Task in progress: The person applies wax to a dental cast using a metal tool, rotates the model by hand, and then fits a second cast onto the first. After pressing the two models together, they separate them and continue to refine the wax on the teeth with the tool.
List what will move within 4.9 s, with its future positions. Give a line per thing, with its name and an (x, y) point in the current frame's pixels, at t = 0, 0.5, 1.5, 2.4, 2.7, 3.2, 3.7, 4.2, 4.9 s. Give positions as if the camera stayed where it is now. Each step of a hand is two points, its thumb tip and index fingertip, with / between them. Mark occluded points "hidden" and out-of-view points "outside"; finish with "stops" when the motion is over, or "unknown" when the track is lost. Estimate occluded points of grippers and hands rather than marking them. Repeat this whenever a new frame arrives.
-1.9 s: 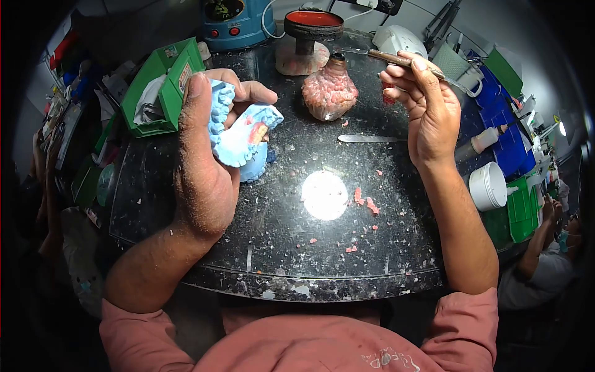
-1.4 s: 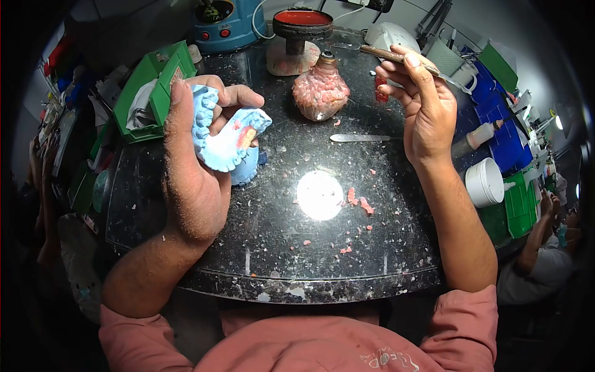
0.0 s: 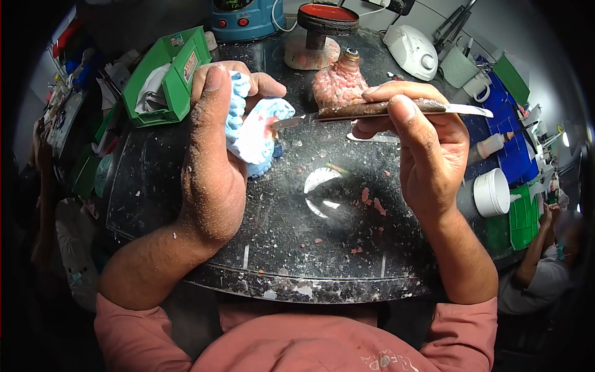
blue dental cast with pink wax: (253, 137) (249, 136) (243, 137) (240, 142) (242, 142) (242, 138) (243, 134) (248, 133) (248, 136)
wax knife with wooden handle: (381, 110) (380, 113) (375, 120) (384, 121) (380, 124) (421, 28) (416, 43) (380, 120) (383, 125)
left hand: (201, 72)/(248, 89) (196, 74)/(246, 87) (178, 78)/(237, 78) (171, 83)/(235, 84) (175, 83)/(237, 84) (182, 80)/(241, 82) (195, 76)/(243, 86) (209, 79)/(251, 88) (207, 80)/(251, 88)
right hand: (405, 105)/(379, 89) (406, 109)/(378, 91) (411, 121)/(380, 103) (417, 116)/(392, 105) (414, 121)/(389, 108) (434, 29)/(422, 25) (444, 50)/(423, 43) (412, 119)/(393, 104) (405, 126)/(393, 109)

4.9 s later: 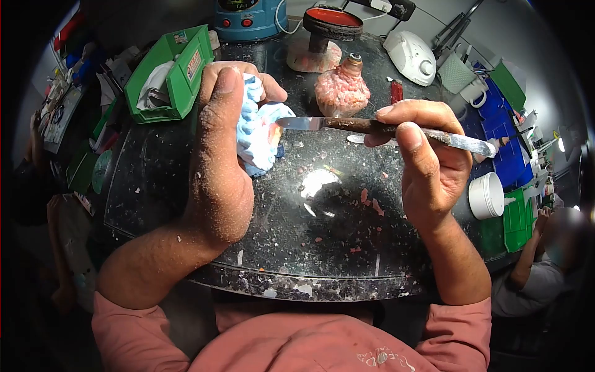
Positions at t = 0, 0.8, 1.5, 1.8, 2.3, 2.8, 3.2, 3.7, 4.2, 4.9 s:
wax knife with wooden handle: (386, 128) (395, 135) (398, 135) (427, 40) (415, 63) (392, 128) (388, 134) (383, 142) (385, 138) (423, 23)
left hand: (220, 78)/(261, 88) (206, 72)/(256, 87) (196, 75)/(251, 87) (215, 69)/(256, 91) (214, 73)/(254, 92) (215, 80)/(262, 94) (217, 84)/(267, 95) (211, 85)/(267, 91) (208, 85)/(267, 90) (213, 80)/(261, 97)
right hand: (407, 129)/(396, 113) (410, 146)/(400, 122) (423, 139)/(405, 117) (444, 43)/(428, 36) (449, 75)/(428, 63) (431, 130)/(409, 113) (427, 137)/(398, 119) (426, 139)/(398, 121) (429, 138)/(398, 122) (428, 16)/(418, 15)

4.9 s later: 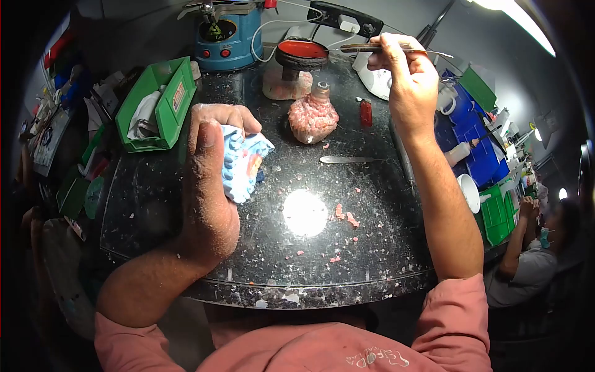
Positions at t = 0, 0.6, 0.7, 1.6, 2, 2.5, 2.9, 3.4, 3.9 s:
blue dental cast with pink wax: (241, 167) (241, 169) (242, 168) (245, 171) (243, 173) (242, 174) (243, 175) (231, 160) (235, 166)
wax knife with wooden handle: (381, 48) (388, 100) (375, 117) (347, 151) (348, 155) (350, 152) (350, 156) (358, 166) (352, 165)
left hand: (202, 125)/(240, 134) (199, 119)/(240, 126) (203, 119)/(238, 126) (204, 129)/(244, 133) (199, 128)/(243, 131) (190, 127)/(237, 132) (199, 126)/(240, 132) (178, 113)/(221, 136) (162, 121)/(221, 141)
right hand: (386, 41)/(377, 41) (412, 99)/(394, 94) (407, 113)/(385, 109) (377, 145)/(361, 137) (382, 145)/(362, 140) (385, 144)/(367, 132) (383, 151)/(370, 136) (350, 168)/(364, 170) (345, 140)/(352, 135)

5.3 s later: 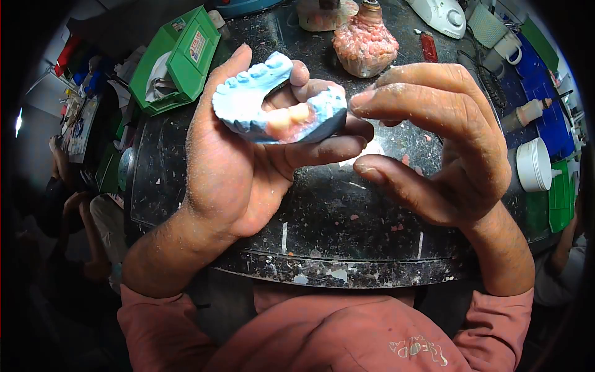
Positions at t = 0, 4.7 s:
blue dental cast with pink wax: (265, 112) (431, 120)
right hand: (365, 168)/(383, 97) (432, 190)/(382, 176)

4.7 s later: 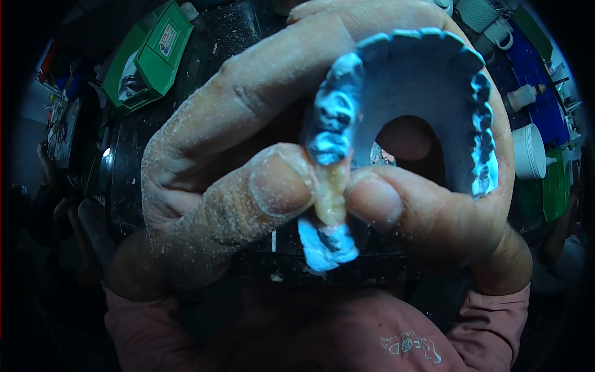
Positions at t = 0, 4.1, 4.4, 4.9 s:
blue dental cast with pink wax: (400, 93) (384, 97) stops
right hand: (402, 185)/(340, 167) (338, 156)/outside (355, 163)/outside (346, 186)/(344, 165)

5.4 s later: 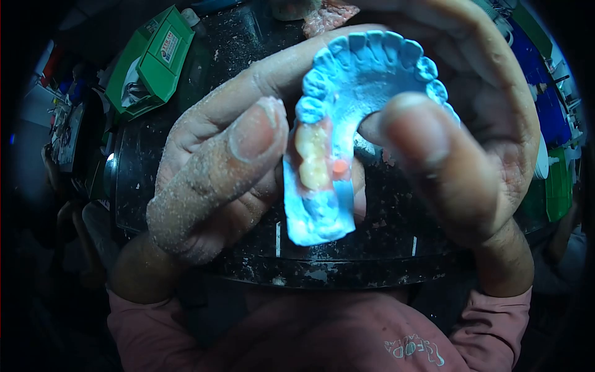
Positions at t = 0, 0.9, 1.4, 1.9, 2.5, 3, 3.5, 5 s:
blue dental cast with pink wax: (358, 98) (252, 63) (265, 98) (247, 86) (231, 122) (306, 62) (317, 47) (258, 29)
left hand: (194, 82)/(346, 42) (231, 89)/(243, 5) (326, 138)/(218, 17) (293, 101)/(210, 22) (302, 165)/(122, 65) (189, 133)/(132, 36) (181, 32)/(212, 56) (174, 26)/(226, 13)
right hand: (430, 93)/outside (368, 60)/(351, 56) (371, 62)/(334, 46) (441, 24)/(426, 62) (403, 79)/(347, 50) (382, 55)/(338, 41) (385, 44)/(353, 46) (298, 168)/(365, 9)

